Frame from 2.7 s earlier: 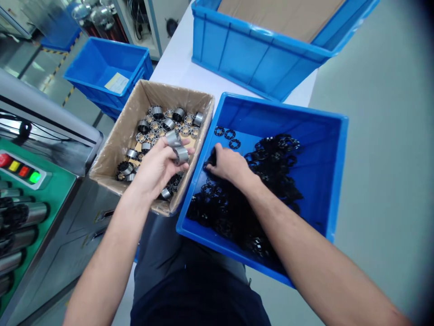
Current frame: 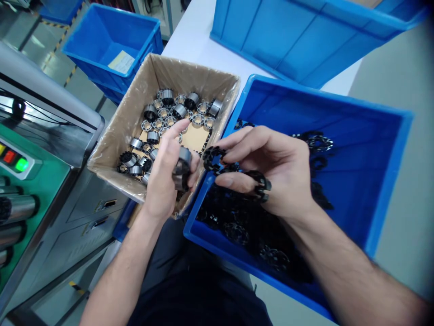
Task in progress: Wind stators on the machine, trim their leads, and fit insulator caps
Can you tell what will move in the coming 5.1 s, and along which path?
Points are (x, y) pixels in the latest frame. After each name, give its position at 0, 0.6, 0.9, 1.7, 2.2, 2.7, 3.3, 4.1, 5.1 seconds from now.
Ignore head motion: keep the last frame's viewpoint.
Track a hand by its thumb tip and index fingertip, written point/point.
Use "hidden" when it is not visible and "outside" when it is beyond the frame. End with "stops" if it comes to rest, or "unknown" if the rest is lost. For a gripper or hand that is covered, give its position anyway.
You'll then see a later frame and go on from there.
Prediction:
pair of steel stator cores: (182, 168) (191, 171) (195, 172) hidden hidden hidden hidden hidden hidden
black plastic insulator caps: (224, 166) (205, 166) (206, 167) hidden hidden hidden hidden hidden hidden
pair of steel stator cores: hidden hidden hidden (154, 160) (178, 169) (181, 176) (185, 174) (187, 166) (185, 164)
black plastic insulator caps: hidden hidden hidden (242, 148) (208, 177) (198, 180) (195, 175) (208, 167) (195, 169)
left hand: (179, 128)/(188, 128) (187, 142)/(202, 149) (190, 147)/(207, 152) (176, 160)/(164, 140) (150, 133)/(194, 157) (163, 144)/(206, 160) (170, 140)/(207, 156) (180, 143)/(197, 157) (190, 154)/(203, 150)
right hand: (204, 186)/(226, 168) (197, 186)/(199, 154) (198, 189)/(201, 159) (237, 153)/(235, 147) (188, 196)/(197, 163) (190, 194)/(188, 177) (194, 176)/(190, 167) (203, 185)/(205, 168) (183, 194)/(191, 169)

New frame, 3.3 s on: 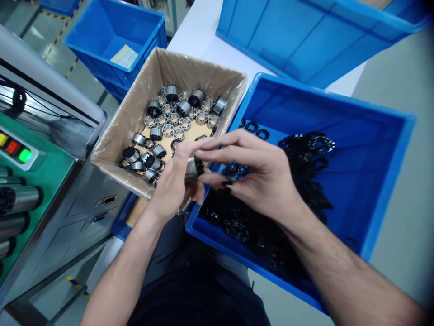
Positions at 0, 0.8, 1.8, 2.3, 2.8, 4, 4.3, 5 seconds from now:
pair of steel stator cores: (191, 168) (193, 161) (192, 158) hidden hidden hidden hidden hidden
black plastic insulator caps: (202, 169) (216, 161) (203, 163) hidden hidden hidden hidden hidden
pair of steel stator cores: hidden hidden hidden (178, 122) (181, 119) (187, 170) (190, 166) (186, 169)
black plastic insulator caps: (257, 130) (257, 130) (257, 130) (257, 130) (251, 118) (196, 158) (198, 158) (221, 157)
left hand: (179, 133)/(212, 152) (188, 137)/(203, 153) (198, 148)/(209, 146) (181, 130)/(178, 126) (174, 123)/(178, 123) (188, 151)/(198, 142) (186, 148)/(205, 148) (198, 148)/(193, 165)
right hand: (200, 171)/(197, 161) (211, 179)/(213, 162) (191, 188)/(199, 163) (242, 136)/(253, 115) (237, 123)/(244, 121) (185, 177)/(193, 154) (185, 180)/(200, 158) (214, 160)/(196, 157)

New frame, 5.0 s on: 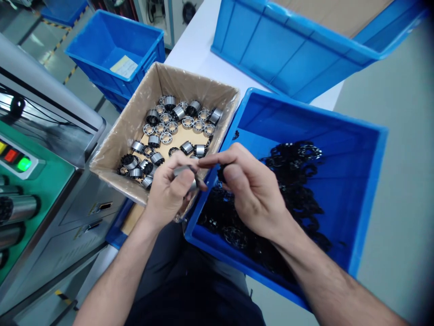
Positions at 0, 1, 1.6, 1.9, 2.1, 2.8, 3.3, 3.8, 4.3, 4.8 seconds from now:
black plastic insulator caps: (222, 174) (205, 175) (182, 172) hidden hidden hidden hidden hidden hidden hidden
pair of steel stator cores: hidden hidden hidden hidden (167, 164) (178, 166) (188, 171) (202, 190) (191, 188) (190, 186)
black plastic insulator caps: hidden hidden hidden (229, 173) (229, 169) (245, 144) (244, 157) (233, 176) (226, 180) (232, 177)
left hand: (198, 159)/(193, 174) (189, 156)/(207, 162) (200, 175)/(195, 163) (191, 167)/(175, 142) (191, 165)/(178, 148) (187, 152)/(185, 153) (222, 182)/(201, 169) (223, 195)/(213, 189) (223, 195)/(209, 190) (232, 201)/(211, 187)
right hand: (214, 171)/(195, 167) (197, 193)/(206, 168) (238, 153)/(240, 133) (232, 181)/(221, 167) (229, 175)/(220, 165) (238, 153)/(241, 129) (234, 160)/(241, 139) (223, 162)/(219, 160) (223, 166)/(213, 164) (217, 165)/(213, 160)

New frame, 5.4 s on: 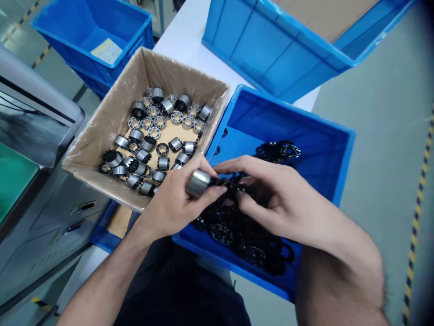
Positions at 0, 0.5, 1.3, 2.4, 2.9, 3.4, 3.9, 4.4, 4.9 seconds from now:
pair of steel stator cores: (198, 183) (189, 191) (194, 178) (160, 169) (188, 173) (193, 177) hidden hidden hidden
black plastic insulator caps: (229, 187) (233, 181) (211, 178) (214, 175) (200, 174) (201, 179) hidden hidden hidden
black plastic insulator caps: hidden hidden hidden hidden hidden hidden hidden (218, 153) (233, 146)
left hand: (235, 193)/(213, 184) (231, 208)/(208, 190) (194, 161)/(204, 165) (177, 143)/(180, 137) (180, 160)/(195, 163) (185, 165)/(200, 163) (159, 161)/(147, 150) (156, 131)/(158, 123) (161, 126)/(159, 116)
right hand: (236, 196)/(211, 176) (226, 173)/(224, 176) (213, 170)/(202, 170) (214, 176)/(207, 161) (199, 170)/(195, 165) (199, 173)/(190, 171) (236, 154)/(239, 142) (217, 160)/(216, 147) (219, 148)/(220, 143)

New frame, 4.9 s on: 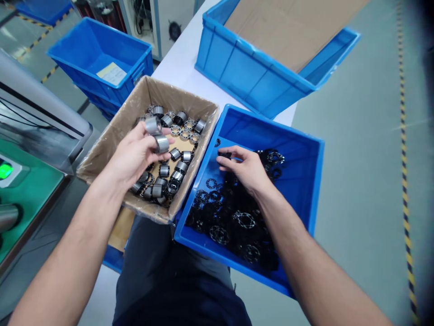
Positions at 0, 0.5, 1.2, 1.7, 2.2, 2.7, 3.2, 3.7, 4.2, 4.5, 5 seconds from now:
pair of steel stator cores: (157, 135) (176, 185) (183, 187) (183, 186) (173, 178) (181, 179) (185, 181) hidden hidden hidden hidden
black plastic insulator caps: (225, 156) (196, 170) (199, 173) (195, 175) (199, 173) (190, 180) (192, 184) hidden hidden hidden hidden
pair of steel stator cores: hidden hidden hidden hidden hidden hidden hidden hidden (142, 166) (132, 169) (168, 173)
black plastic insulator caps: hidden hidden hidden hidden hidden hidden hidden hidden (221, 167) (225, 158) (238, 162)
left hand: (164, 140)/(162, 132) (172, 162)/(186, 173) (179, 166)/(198, 161) (184, 168)/(197, 157) (175, 153)/(180, 149) (178, 163)/(192, 168) (189, 173)/(199, 171) (162, 177)/(153, 158) (163, 171)/(153, 156) (152, 169)/(140, 154) (167, 146)/(180, 173)
right hand: (212, 157)/(214, 153) (185, 182)/(191, 168) (193, 179)/(193, 174) (192, 179)/(191, 170) (190, 186)/(200, 182) (182, 198)/(191, 169) (179, 202)/(192, 180) (227, 201)/(223, 185) (220, 180)/(221, 163) (220, 165)/(219, 155) (221, 164)/(228, 159)

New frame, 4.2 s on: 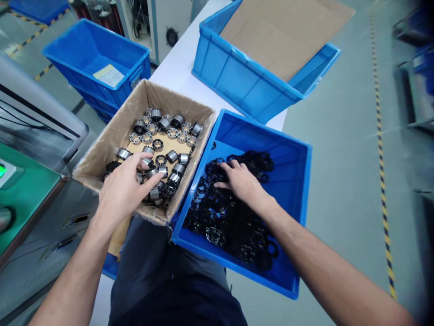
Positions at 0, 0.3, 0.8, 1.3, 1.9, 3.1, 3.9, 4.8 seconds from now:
pair of steel stator cores: (142, 168) (133, 170) (168, 174) (167, 178) (174, 176) (171, 179) (174, 183) (182, 185)
black plastic insulator caps: (218, 169) (222, 160) (235, 164) (210, 178) (207, 181) (214, 182) (215, 185) (207, 191)
left hand: (162, 173)/(152, 157) (153, 170)/(140, 155) (169, 147)/(180, 174) (211, 196)/(179, 180) (181, 168)/(182, 175) (193, 173)/(184, 183) (173, 159)/(186, 173) (198, 184)/(202, 175)
right hand: (218, 182)/(218, 165) (218, 167)/(216, 157) (218, 166)/(225, 161) (194, 178)/(208, 173) (193, 178)/(196, 173) (188, 184)/(196, 163) (188, 206)/(205, 179) (175, 203)/(187, 184)

